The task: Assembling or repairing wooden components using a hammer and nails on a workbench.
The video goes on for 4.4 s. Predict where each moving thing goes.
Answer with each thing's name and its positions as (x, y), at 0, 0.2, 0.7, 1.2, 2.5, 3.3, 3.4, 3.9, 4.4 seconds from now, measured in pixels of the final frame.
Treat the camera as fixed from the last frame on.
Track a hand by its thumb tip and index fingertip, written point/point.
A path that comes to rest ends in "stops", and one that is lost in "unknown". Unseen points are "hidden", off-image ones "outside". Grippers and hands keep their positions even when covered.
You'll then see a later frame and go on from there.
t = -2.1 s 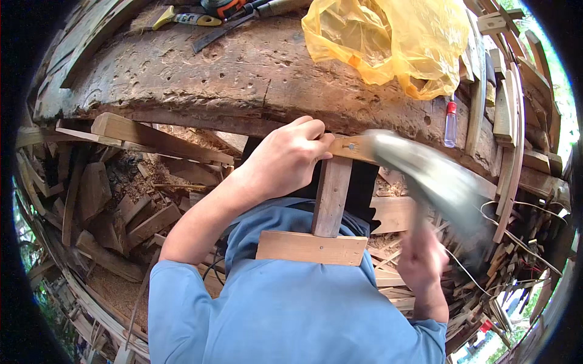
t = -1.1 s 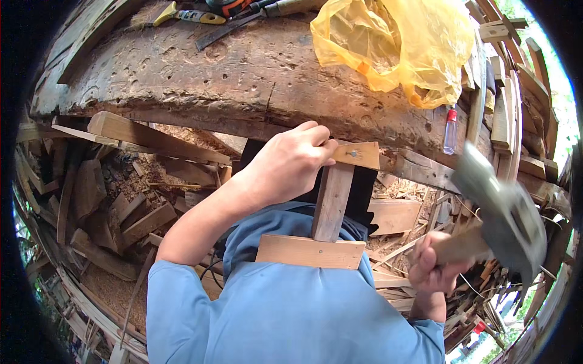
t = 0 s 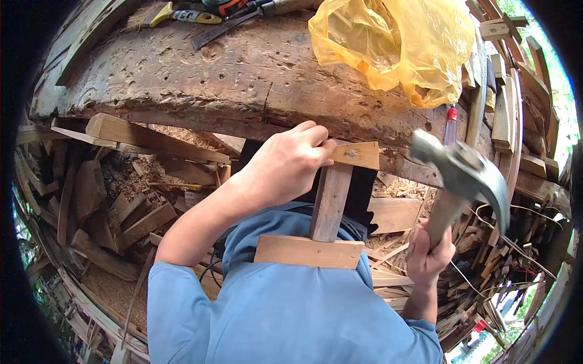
claw hammer: (448, 205) (440, 195) (405, 203) (408, 193) (418, 195) (435, 166) (444, 161) (462, 149) (463, 163)
small orange wood piece: (339, 152) (339, 153) (340, 152) (340, 151) (340, 152) (323, 137) (304, 109) (275, 33) (275, 33)
small orange wood fragment: (366, 155) (366, 156) (366, 158) (367, 159) (383, 193) stops
left hand: (322, 163)/(332, 146) (321, 161)/(332, 143) (315, 161)/(329, 146) (310, 164)/(330, 147) (314, 161)/(328, 147) (310, 142)/(320, 126) (293, 115)/(302, 96) (334, 152)/(344, 141) (329, 152)/(331, 136)
right hand: (419, 235)/(420, 231) (417, 215)/(422, 211) (398, 226)/(411, 214) (405, 225)/(415, 215) (401, 223)/(413, 212) (417, 197)/(420, 197) (429, 190)/(433, 189) (457, 156)/(453, 152) (448, 184)/(446, 175)

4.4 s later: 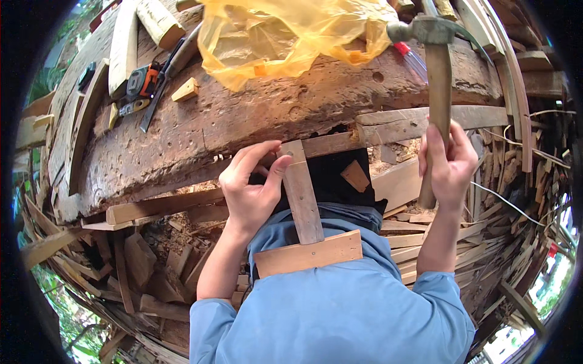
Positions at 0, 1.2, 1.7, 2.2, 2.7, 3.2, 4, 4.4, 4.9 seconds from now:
claw hammer: (439, 96) (426, 124) (431, 92) (422, 80) (410, 78) (395, 83) (387, 100) stops
small orange wood piece: (185, 90) (185, 90) (185, 90) (185, 90) (198, 89) (245, 83) (446, 183) (425, 155) hidden
small orange wood fragment: (355, 176) (355, 176) hidden hidden hidden (226, 82) (451, 187) hidden hidden
left hand: (285, 157)/(278, 142) (236, 112)/(227, 98) (356, 185)/(357, 183) (340, 168)/(349, 156) (207, 97)/(196, 73) (270, 89)/(262, 72) (366, 217)/(371, 139) (239, 160)/(232, 168) (261, 173)/(271, 173)
right hand: (431, 129)/(427, 119) (421, 158)/(420, 138) (421, 115)/(419, 107) (412, 96)/(407, 98) (407, 96)/(402, 97) (389, 104)/(399, 95) (440, 181)/(440, 171) (418, 163)/(420, 166) (324, 205)/(331, 203)

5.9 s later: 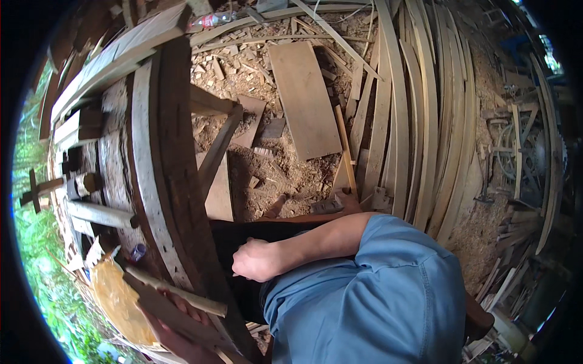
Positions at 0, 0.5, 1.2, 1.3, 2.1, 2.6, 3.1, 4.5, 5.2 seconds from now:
T-shaped wooden assembly: (182, 323) (143, 243) (99, 252) (96, 262) hidden hidden hidden hidden (109, 271)
yellowish rectangular wood block: hidden hidden hidden hidden (329, 75) (329, 75) (327, 77) (290, 87) (149, 287)
left hand: (141, 306)/(157, 286) (121, 204)/(109, 201) (103, 186)/(88, 188) (91, 199)/(78, 200) (153, 173)/(120, 145) (172, 151)/(139, 120) (175, 148)/(150, 121) (173, 165)/(128, 141) (179, 288)/(170, 264)
right hand: (254, 275)/(255, 270) (258, 225)/(262, 218) (263, 153)/(270, 145) (262, 145)/(268, 138) (309, 121)/(312, 123) (332, 103)/(334, 104) (335, 88)/(339, 80) (278, 106)/(282, 100) (173, 171)/(126, 149)

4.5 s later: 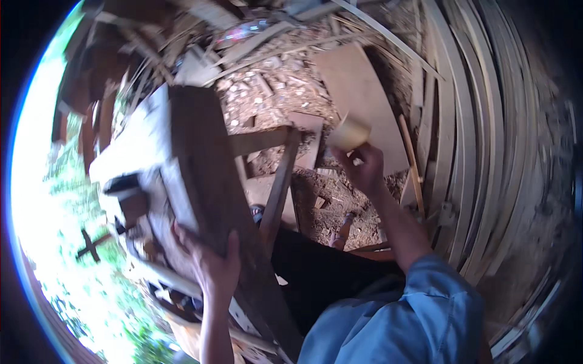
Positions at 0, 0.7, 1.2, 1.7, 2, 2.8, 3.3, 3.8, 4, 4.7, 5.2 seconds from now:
claw hammer: (220, 350) (220, 350) (220, 350) (220, 350) (220, 350) (220, 350) (220, 350) (220, 350) (220, 350) (222, 350) (200, 346)
T-shaped wooden assembly: hidden (180, 315) (180, 315) (180, 315) (170, 315) (173, 297) (170, 298) (148, 268) (147, 250) (148, 298) (148, 298)
yellow plastic bag: (192, 338) (192, 338) (192, 338) (192, 338) (190, 343) (187, 333) (192, 338) (191, 334) (184, 342) (185, 348) (183, 355)
yellowish rectangular wood block: (349, 134) (225, 353) outside outside outside (209, 339) (226, 342) (216, 327) (193, 333) (189, 348) (185, 355)
left hand: (231, 237)/(177, 223) (250, 348)/(241, 326) outside/(253, 357) outside outside (198, 341)/(195, 335) (209, 335)/(208, 326) (198, 326)/(202, 323) (181, 337)/(188, 333) (180, 355)/(181, 350) outside/(177, 362)
right hand: (338, 150)/(340, 141) (232, 257)/(178, 256) (210, 319)/(193, 314) (227, 324)/(200, 329) (183, 334)/(181, 334) (185, 301)/(167, 298) (179, 309)/(171, 292) (138, 272)/(142, 257) (138, 252)/(144, 240) (227, 342)/(223, 331) (198, 338)/(204, 329)

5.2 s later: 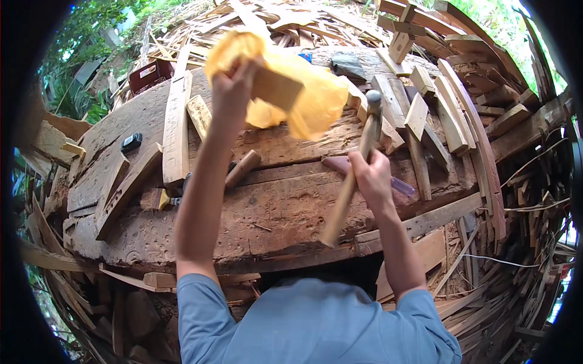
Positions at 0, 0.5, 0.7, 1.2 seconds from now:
claw hammer: (359, 162) (321, 207) stops
yellow plastic bag: (282, 86) (222, 38) (234, 59) (232, 72)
yellowish rectangular wood block: (276, 87) (216, 2) (228, 38) (277, 102)
orange-handled paintbrush: (252, 107) (252, 107) (265, 103) (375, 99)
left hand: (253, 54)/(257, 60) outside (210, 21)/(208, 34) (270, 107)/(265, 97)
right hand: (352, 153)/(352, 161) (308, 190)/(330, 188) (290, 114)/(300, 107) (389, 112)/(396, 109)

